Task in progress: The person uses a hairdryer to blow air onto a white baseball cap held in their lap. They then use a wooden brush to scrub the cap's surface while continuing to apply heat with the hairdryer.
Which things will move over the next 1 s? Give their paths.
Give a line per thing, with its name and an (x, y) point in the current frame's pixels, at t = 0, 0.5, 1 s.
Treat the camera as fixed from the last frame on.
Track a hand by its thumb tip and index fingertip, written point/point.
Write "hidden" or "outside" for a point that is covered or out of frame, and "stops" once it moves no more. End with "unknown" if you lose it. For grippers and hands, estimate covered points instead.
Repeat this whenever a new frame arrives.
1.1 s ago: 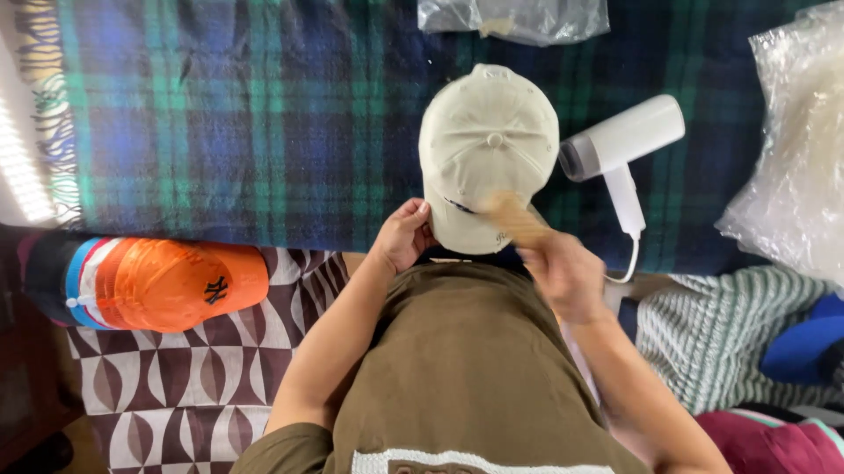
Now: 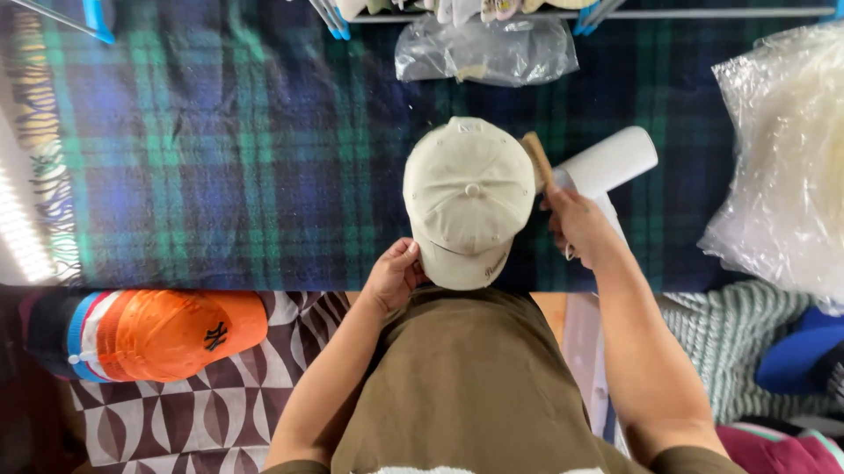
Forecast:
wooden brush: (539, 163) (562, 170) (500, 134)
left hand: (414, 247)/(418, 252) (416, 249)/(420, 254) (402, 254)/(395, 228)
right hand: (546, 192)/(543, 210) (565, 205)/(568, 210) (517, 196)/(522, 192)

